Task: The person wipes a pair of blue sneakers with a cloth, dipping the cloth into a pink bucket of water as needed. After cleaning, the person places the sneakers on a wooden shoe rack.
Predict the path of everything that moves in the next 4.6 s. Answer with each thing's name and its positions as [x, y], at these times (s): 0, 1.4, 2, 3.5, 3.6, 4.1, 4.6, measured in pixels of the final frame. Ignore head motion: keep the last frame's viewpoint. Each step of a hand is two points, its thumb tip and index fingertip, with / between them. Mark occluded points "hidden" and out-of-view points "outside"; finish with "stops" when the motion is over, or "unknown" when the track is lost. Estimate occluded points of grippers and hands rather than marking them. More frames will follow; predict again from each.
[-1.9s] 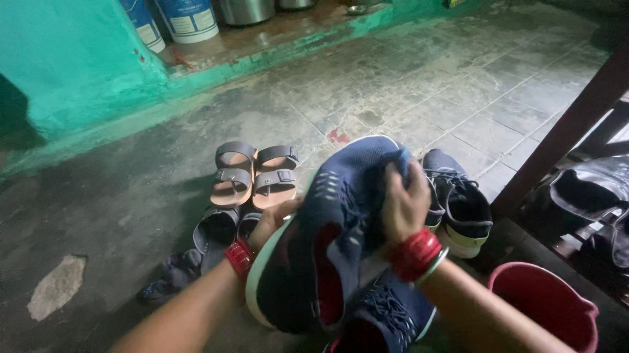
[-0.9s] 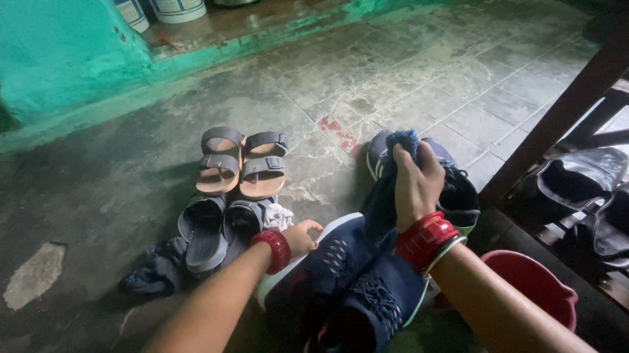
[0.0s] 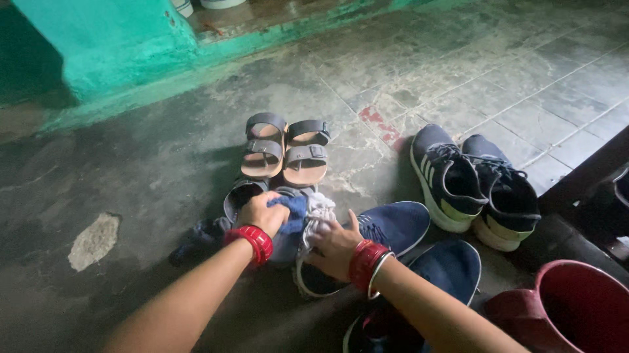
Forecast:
navy knit sneaker with white sole: [423, 292] [423, 292] [423, 292] [392, 288] [389, 290] [437, 213] [415, 192]
blue cloth: [288, 218] [305, 240] stops
white patterned cloth: [318, 214] [348, 160] [415, 173] [406, 230] [406, 237] [498, 155] [453, 156]
left hand: [284, 215]/[281, 200] [317, 121]/[328, 136] [395, 222]/[359, 177] [386, 265]/[364, 262] [383, 265]/[365, 266] [422, 190]/[419, 192] [392, 177]/[385, 173]
right hand: [305, 256]/[310, 233] [325, 235]/[338, 194] [427, 171]/[425, 158] [399, 265]/[410, 231] [403, 263]/[411, 233] [488, 163]/[507, 133] [471, 199]/[455, 145]

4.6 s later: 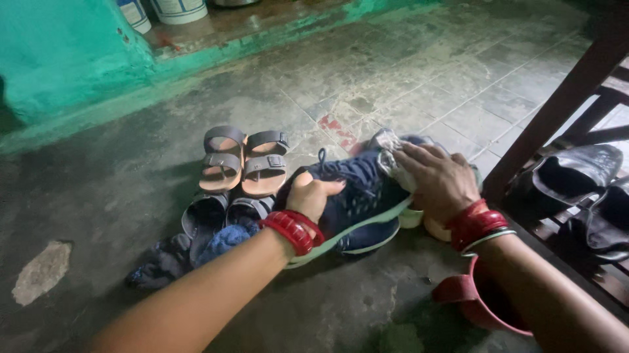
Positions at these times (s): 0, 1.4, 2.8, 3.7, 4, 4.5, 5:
navy knit sneaker with white sole: [359, 196] [320, 197] [324, 179] [358, 209] [345, 190] [332, 176] [372, 187]
white patterned cloth: [393, 160] [351, 180] [367, 169] [409, 138] [365, 201] [367, 169] [396, 136]
left hand: [339, 183]/[335, 179] [347, 230]/[343, 230] [311, 157]/[300, 164] [338, 183]/[330, 192] [330, 174]/[328, 179] [333, 139]/[335, 135] [378, 169]/[362, 166]
right hand: [413, 199]/[394, 150] [361, 193]/[345, 173] [360, 213]/[350, 178] [414, 141]/[409, 135] [356, 234]/[358, 189] [360, 189]/[371, 168] [388, 158]/[387, 154]

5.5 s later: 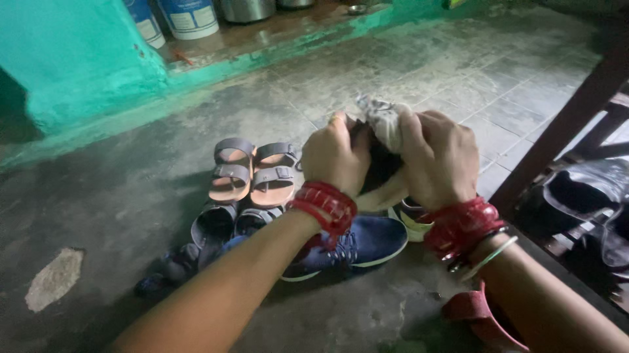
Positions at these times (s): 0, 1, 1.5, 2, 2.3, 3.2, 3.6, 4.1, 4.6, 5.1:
navy knit sneaker with white sole: [344, 246] [344, 246] [344, 246] [344, 246] [344, 246] [333, 244] [296, 224] [291, 218] [304, 234] [310, 237]
navy knit sneaker with white sole: [374, 167] [316, 161] [365, 168] [356, 197] [364, 220] [367, 231] [356, 223] [338, 247] [348, 258] [344, 277]
white patterned cloth: [385, 120] [339, 248] [377, 187] [387, 155] [403, 172] [384, 194] [379, 191] [347, 270] [349, 301] [373, 239]
left hand: [363, 130]/[348, 130] [263, 102]/[276, 109] [340, 116]/[336, 129] [381, 134]/[390, 127] [365, 179]/[391, 178] [322, 274]/[314, 253] [290, 221]/[280, 218] [285, 211]/[271, 206] [300, 228]/[283, 219] [312, 268]/[299, 237]
right hand: [404, 116]/[403, 132] [347, 284]/[327, 275] [371, 199]/[368, 184] [394, 161]/[397, 135] [402, 196]/[396, 170] [381, 219]/[390, 193] [380, 213]/[383, 178] [349, 268]/[357, 264] [351, 314]/[352, 283] [369, 229]/[388, 222]

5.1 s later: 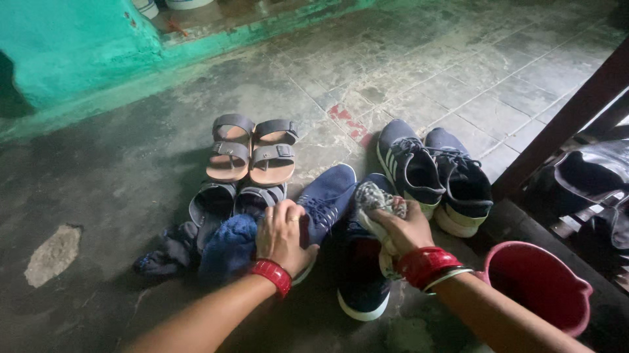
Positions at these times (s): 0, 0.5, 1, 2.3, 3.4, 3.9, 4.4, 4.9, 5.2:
navy knit sneaker with white sole: [316, 214] [322, 213] [319, 210] [410, 206] [363, 187] [379, 196] [357, 210] [314, 150] [298, 150]
white patterned cloth: [378, 216] [385, 222] [381, 224] [354, 182] [363, 165] [436, 137] [424, 129] [312, 165] [314, 196]
left hand: [314, 245]/[302, 213] [327, 241]/[301, 215] [314, 227]/[303, 228] [351, 228]/[353, 231] [326, 200]/[320, 203] [336, 216]/[334, 216] [336, 203]/[331, 201] [298, 162]/[296, 176] [280, 147]/[280, 154]
right hand: [374, 206]/[393, 199] [394, 188]/[384, 198] [398, 187]/[379, 198] [361, 180]/[361, 177] [358, 198]/[354, 175] [440, 135]/[447, 142] [415, 125]/[423, 125] [309, 186]/[309, 175] [314, 237]/[303, 213]

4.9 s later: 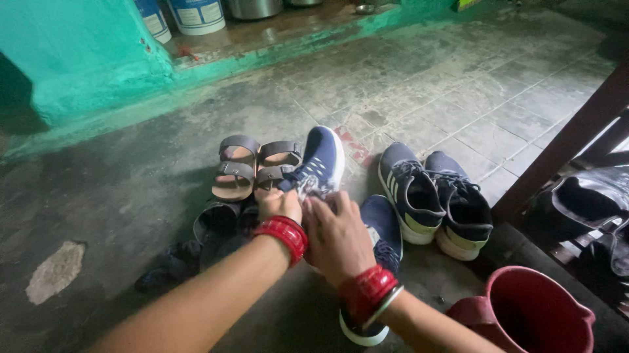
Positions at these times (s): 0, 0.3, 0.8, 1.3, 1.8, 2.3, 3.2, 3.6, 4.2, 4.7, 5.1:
navy knit sneaker with white sole: [314, 176] [299, 177] [347, 213] [391, 281] [379, 285] [305, 226] [323, 262] [324, 259] [325, 239] [331, 198] [354, 201]
navy knit sneaker with white sole: [376, 260] [376, 260] [376, 260] [376, 260] [376, 260] [376, 260] [370, 269] [372, 268] [368, 256] [385, 210] [418, 216]
white patterned cloth: hidden [310, 223] [384, 175] hidden hidden [403, 217] [254, 239] outside stops
left hand: [298, 188]/[297, 201] [282, 174]/[281, 181] [312, 217]/[318, 212] [350, 288]/[343, 284] [344, 279]/[355, 272] [281, 222]/[277, 223] [279, 239]/[249, 211] [320, 284]/[295, 270] [316, 233]/[310, 244] [315, 176]/[308, 189] [346, 178]/[345, 186]
right hand: [309, 214]/[309, 203] [314, 265]/[303, 240] [386, 173]/[390, 168] [340, 205]/[327, 197] [325, 190]/[322, 189] [392, 182]/[388, 186] [336, 262]/[358, 239] [371, 279]/[404, 270] [375, 243]/[378, 245] [409, 191]/[404, 207] [447, 196]/[436, 204]

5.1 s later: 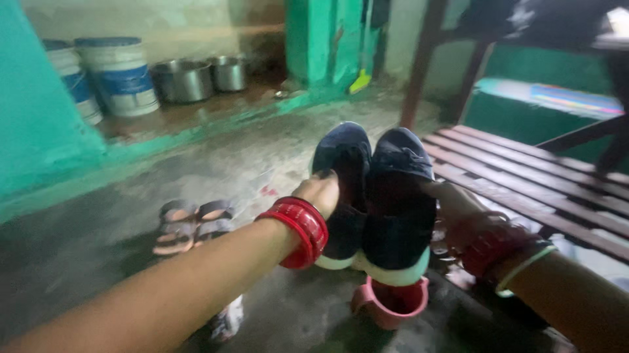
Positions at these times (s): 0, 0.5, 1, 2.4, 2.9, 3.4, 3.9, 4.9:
navy knit sneaker with white sole: [339, 191] [377, 207] [376, 215] [368, 140] [357, 159] [357, 159] [357, 159] hidden
navy knit sneaker with white sole: [398, 204] [433, 221] [425, 228] [414, 154] [396, 169] [396, 169] [396, 169] hidden
left hand: [332, 169]/[331, 178] [367, 186]/[366, 192] [363, 187]/[362, 200] [361, 192]/[347, 141] [306, 224]/[295, 197] [301, 251]/[289, 231] [290, 261]/[285, 240] [332, 250]/[327, 230]
right hand: [424, 185]/[415, 193] [456, 192]/[447, 209] [456, 204]/[455, 225] [396, 184]/[456, 157] [388, 278]/[415, 234] [321, 294]/[339, 253] [308, 264]/[323, 245] [345, 245]/[361, 241]

